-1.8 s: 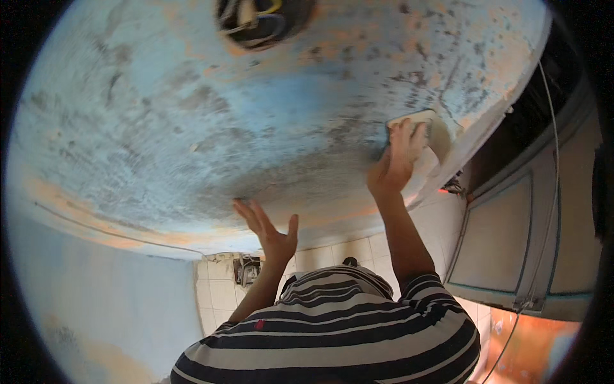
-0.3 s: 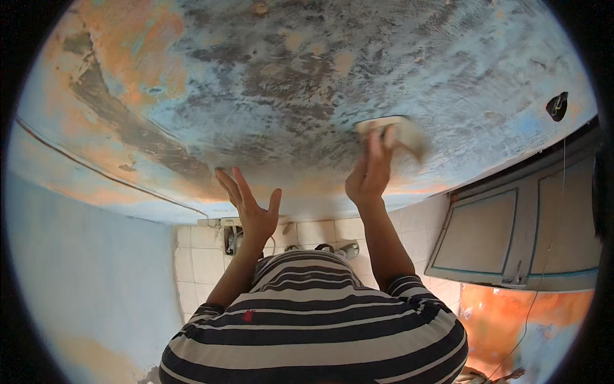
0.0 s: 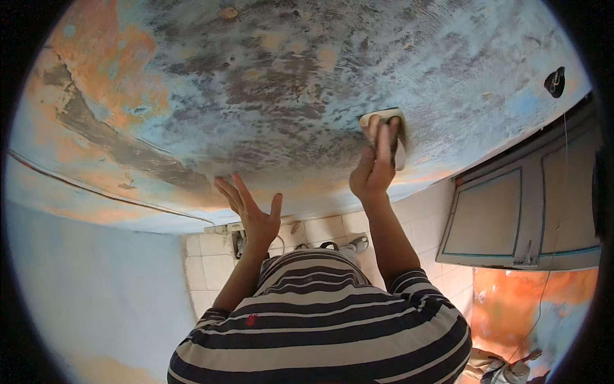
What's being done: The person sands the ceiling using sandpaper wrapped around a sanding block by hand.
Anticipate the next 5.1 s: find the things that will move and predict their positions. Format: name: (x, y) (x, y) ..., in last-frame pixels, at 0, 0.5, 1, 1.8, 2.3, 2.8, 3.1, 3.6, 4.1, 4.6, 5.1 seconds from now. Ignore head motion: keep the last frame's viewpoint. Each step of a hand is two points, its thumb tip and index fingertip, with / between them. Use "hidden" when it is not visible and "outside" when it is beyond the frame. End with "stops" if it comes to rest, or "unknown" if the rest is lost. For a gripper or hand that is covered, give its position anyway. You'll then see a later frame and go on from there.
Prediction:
sanding block wrapped in beige sandpaper: (386, 132) (389, 134) (397, 135) (405, 132) (430, 133) (508, 133) (535, 123) (539, 116) (490, 106) (364, 115) (375, 74)
right hand: (378, 146)/(396, 123) (369, 151)/(387, 131) (366, 149)/(384, 128) (368, 149)/(383, 128) (405, 142)/(414, 122) (497, 135)/(508, 124) (522, 122)/(531, 112) (522, 115)/(530, 105) (488, 109)/(485, 93) (345, 125)/(332, 109) (339, 109)/(319, 80)

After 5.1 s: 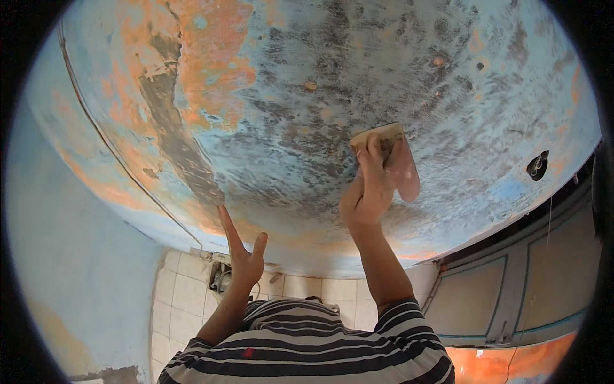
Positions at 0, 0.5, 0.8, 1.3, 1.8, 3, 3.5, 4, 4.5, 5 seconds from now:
sanding block wrapped in beige sandpaper: (386, 153) (427, 180) (468, 195) (515, 209) (472, 203) (453, 204) (505, 212) (518, 217) (493, 231) (405, 223)
left hand: (263, 235)/(224, 208) (303, 231)/(260, 202) (357, 233)/(322, 205) (399, 232)/(372, 211) (389, 238)/(364, 218) (306, 220)/(265, 193) (356, 224)/(321, 200) (413, 235)/(394, 210) unknown
right hand: (352, 174)/(344, 148) (418, 187)/(420, 168) (456, 200)/(467, 186) (492, 206)/(502, 198) (462, 209)/(471, 195) (415, 203)/(439, 188) (488, 205)/(503, 197) (499, 213)/(511, 203) (477, 224)/(490, 221) (381, 225)/(394, 209)

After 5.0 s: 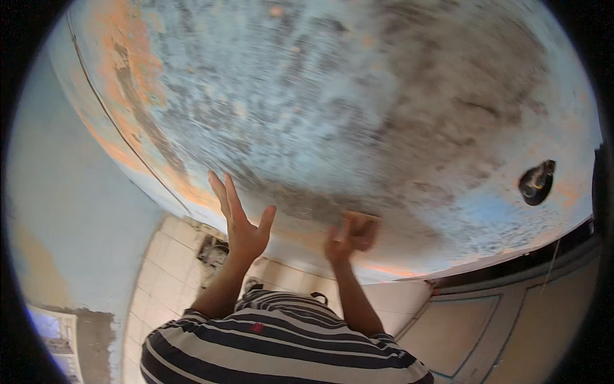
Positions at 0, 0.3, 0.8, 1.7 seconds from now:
sanding block wrapped in beige sandpaper: (361, 228) (395, 217) (348, 237) (505, 254)
left hand: (268, 207)/(225, 173) (217, 191)/(179, 163) (224, 198)/(190, 162) (350, 237)/(317, 203)
right hand: (332, 224)/(351, 209) (352, 198)/(394, 195) (322, 227)/(347, 222) (480, 239)/(499, 235)

